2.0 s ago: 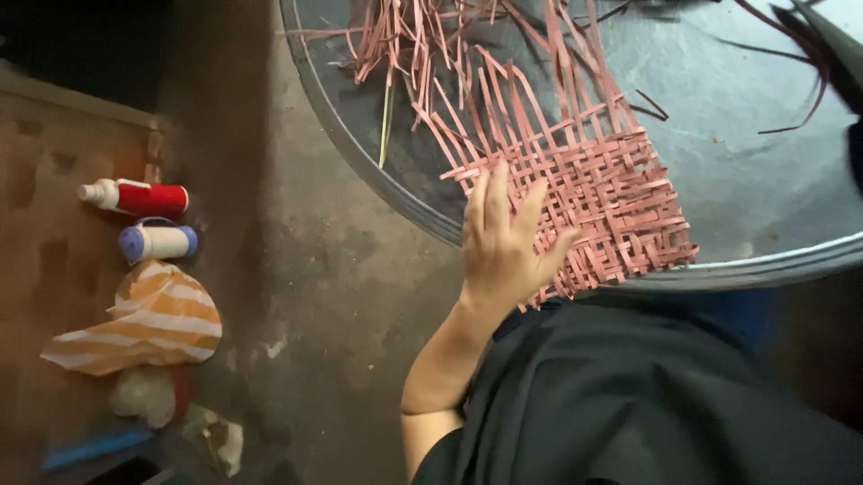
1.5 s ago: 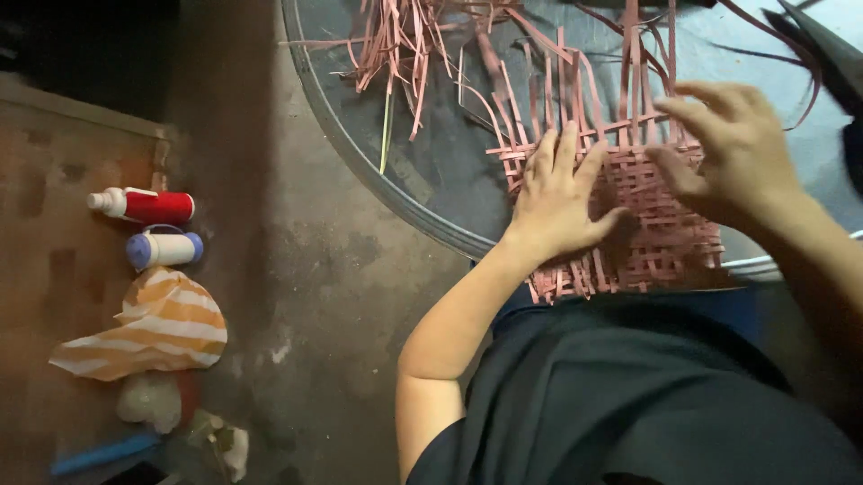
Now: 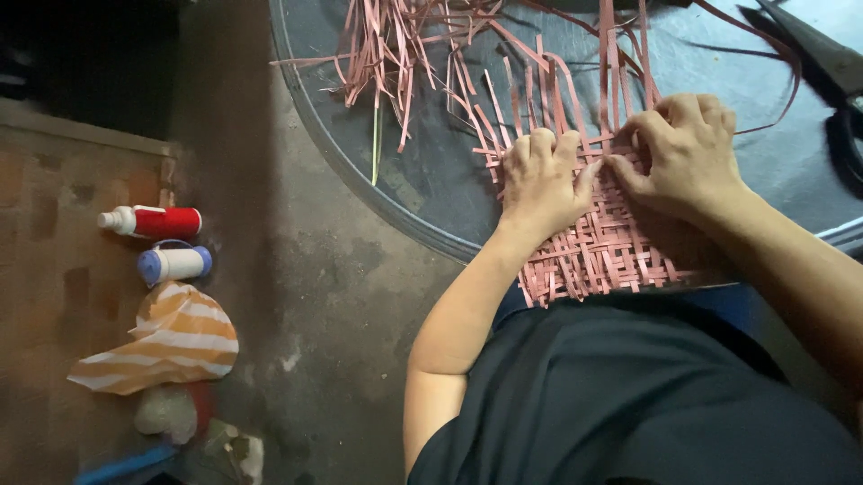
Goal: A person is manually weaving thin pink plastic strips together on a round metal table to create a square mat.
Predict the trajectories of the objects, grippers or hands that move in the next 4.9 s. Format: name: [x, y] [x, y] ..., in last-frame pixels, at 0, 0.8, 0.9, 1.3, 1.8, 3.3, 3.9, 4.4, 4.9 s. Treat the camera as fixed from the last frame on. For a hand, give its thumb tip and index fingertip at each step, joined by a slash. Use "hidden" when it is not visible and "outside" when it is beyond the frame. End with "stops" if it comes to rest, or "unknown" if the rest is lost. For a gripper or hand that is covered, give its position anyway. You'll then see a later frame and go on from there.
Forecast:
left hand: [596, 166]/[572, 142] [581, 173]/[606, 150] [608, 166]/[620, 139] [632, 159]/[620, 137] [525, 175]/[512, 147] [519, 194]/[492, 171] stops
right hand: [610, 160]/[632, 135] [689, 122]/[679, 113] [687, 121]/[678, 111] [656, 143]/[655, 122] [604, 171]/[600, 141] [528, 169]/[522, 150] [529, 171]/[526, 161] [535, 172]/[524, 147] [531, 176]/[527, 153]

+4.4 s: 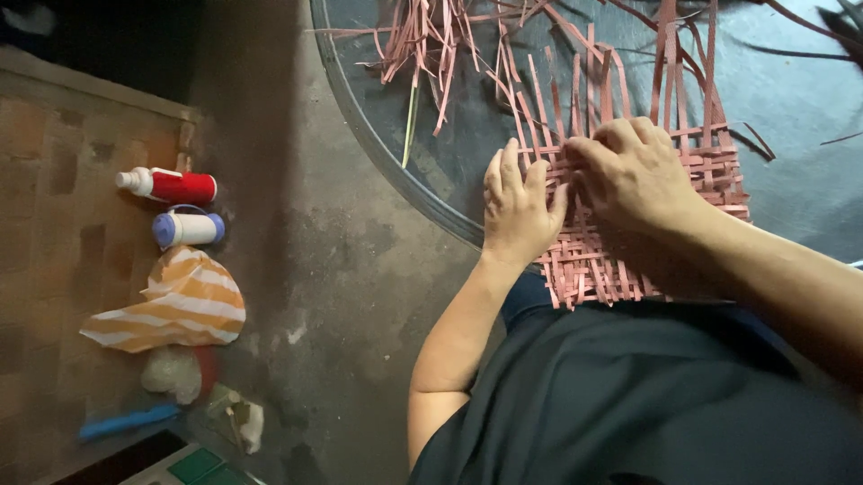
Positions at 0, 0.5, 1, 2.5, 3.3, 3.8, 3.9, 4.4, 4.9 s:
pink woven strip mat: [639, 218] [639, 220] [638, 221] [626, 235] stops
left hand: [563, 186]/[541, 167] [563, 188]/[544, 168] [563, 187]/[548, 165] [706, 234]/[684, 161] [652, 248]/[632, 233] [554, 183]/[542, 148] [554, 181]/[546, 143] [553, 173]/[552, 133] [550, 171]/[554, 141]
right hand: [583, 171]/[575, 143] [578, 175]/[578, 149] [580, 175]/[577, 151] [729, 149]/[719, 132] [584, 179]/[577, 152] [565, 194]/[565, 157] [567, 191]/[567, 156] [571, 176]/[582, 141] [573, 157]/[580, 146]

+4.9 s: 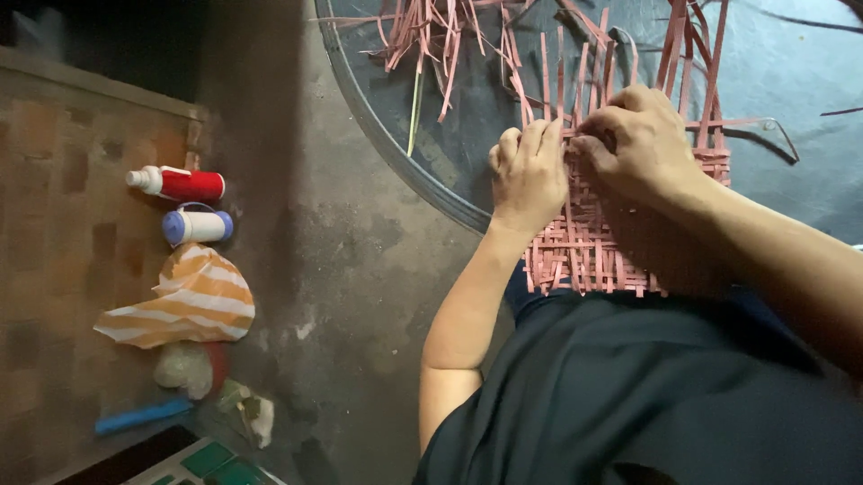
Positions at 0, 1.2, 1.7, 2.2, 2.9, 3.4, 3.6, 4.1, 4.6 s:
left hand: [555, 154]/[558, 123] [560, 154]/[563, 148] [566, 159]/[583, 142] [660, 166]/[668, 135] [686, 171]/[677, 137] [682, 174]/[690, 135] stops
right hand: [578, 138]/[585, 128] [581, 155]/[590, 139] [647, 184]/[676, 130] [687, 179]/[706, 123] [748, 143]/[741, 136] [757, 149]/[737, 136] [767, 138]/[760, 125] [774, 142]/[774, 139] [767, 151]/[750, 135]

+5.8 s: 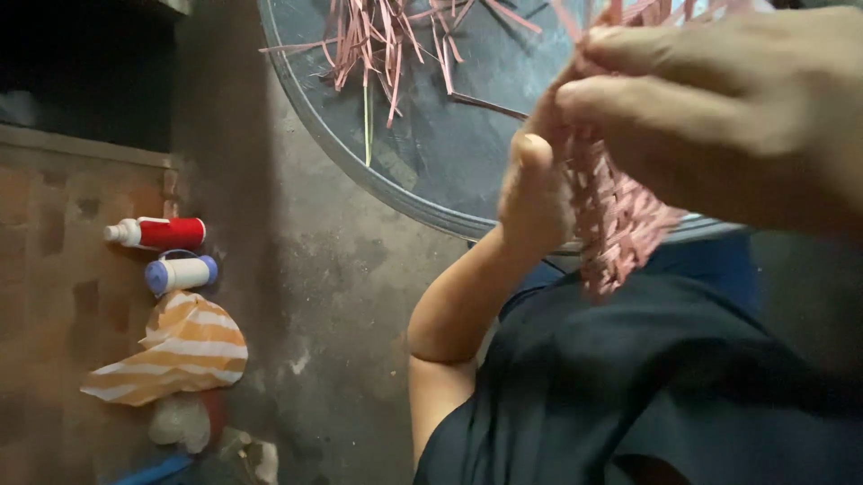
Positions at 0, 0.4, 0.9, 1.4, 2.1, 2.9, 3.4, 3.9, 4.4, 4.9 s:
pink woven strip mat: [627, 155] [647, 183] [634, 184] [624, 198] [630, 214] [629, 218] [629, 217] [628, 216] [634, 215] [628, 218]
left hand: [544, 135]/[587, 54] [529, 137]/[566, 131] [533, 132]/[559, 124] [544, 131]/[561, 126] [554, 146]/[562, 134] [528, 176]/[541, 161] [530, 168]/[545, 160] [555, 170]/[565, 166] [563, 161]/[569, 164] [568, 162]/[573, 163]
right hand: [605, 122]/[571, 97] [578, 178]/[534, 167] [571, 191]/[580, 188] [566, 121]/[534, 110] [572, 161]/[577, 129] [563, 188]/[574, 155] [567, 182]/[582, 156] [569, 190]/[585, 155] [590, 191]/[593, 144] [585, 199]/[597, 142]

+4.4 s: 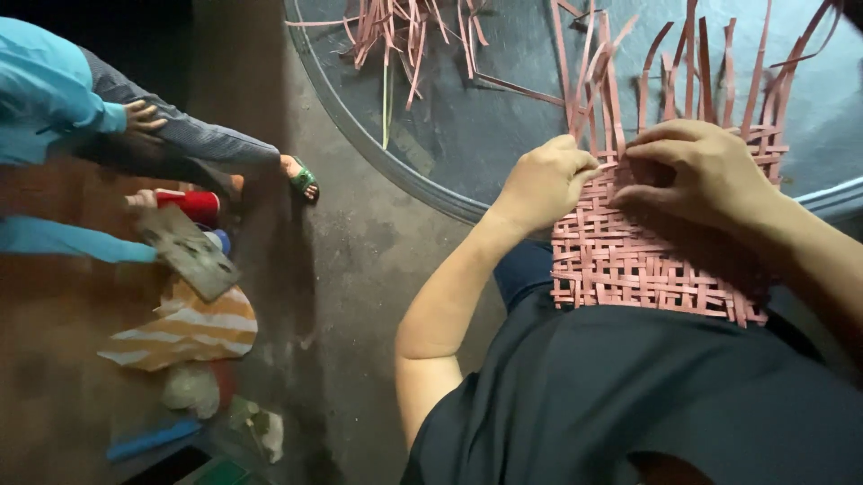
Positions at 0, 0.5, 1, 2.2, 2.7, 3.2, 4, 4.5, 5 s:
left hand: [590, 169]/[596, 171] [596, 170]/[600, 171] [582, 172]/[585, 173] [567, 179]/[575, 181] [562, 181]/[571, 185] [579, 186]/[594, 182] [574, 180]/[575, 183] [583, 179]/[578, 162] [583, 182]/[574, 177]
right hand: [618, 202]/[624, 152] [611, 210]/[628, 150] [609, 211]/[632, 155] [608, 211]/[631, 155] [608, 212]/[631, 155] [608, 208]/[626, 154] [609, 213]/[626, 153] [608, 213]/[617, 149] [586, 204]/[591, 157]

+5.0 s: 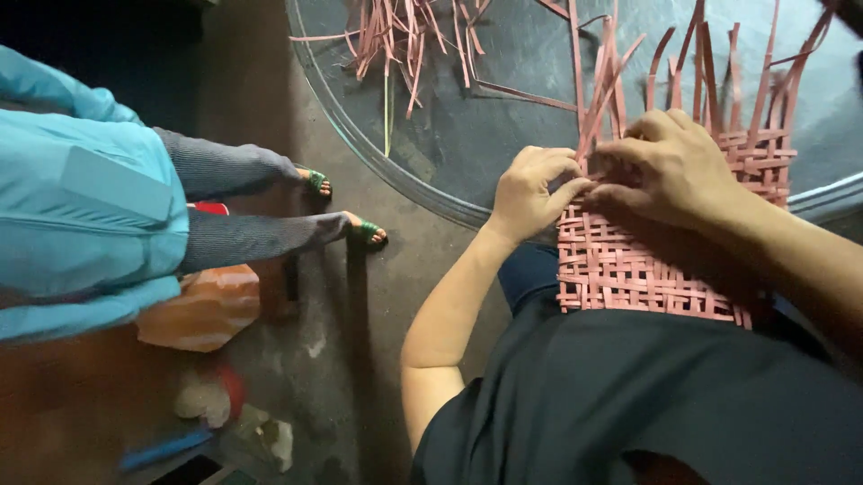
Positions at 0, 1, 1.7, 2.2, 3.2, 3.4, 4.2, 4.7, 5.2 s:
pink woven strip mat: [669, 237] [670, 237] [671, 235] [673, 235] [657, 213] stops
left hand: [587, 181]/[578, 177] [577, 179]/[592, 171] [584, 177]/[592, 175] [633, 222]/[614, 163] [633, 182]/[618, 129] [646, 177]/[625, 120] [643, 164]/[632, 138] stops
right hand: [591, 204]/[595, 156] [602, 175]/[611, 160] [628, 187]/[619, 170] [625, 185]/[621, 164] [662, 185]/[697, 97] [661, 185]/[696, 103] [660, 179]/[695, 109] [661, 185]/[731, 136] [658, 178]/[732, 119]

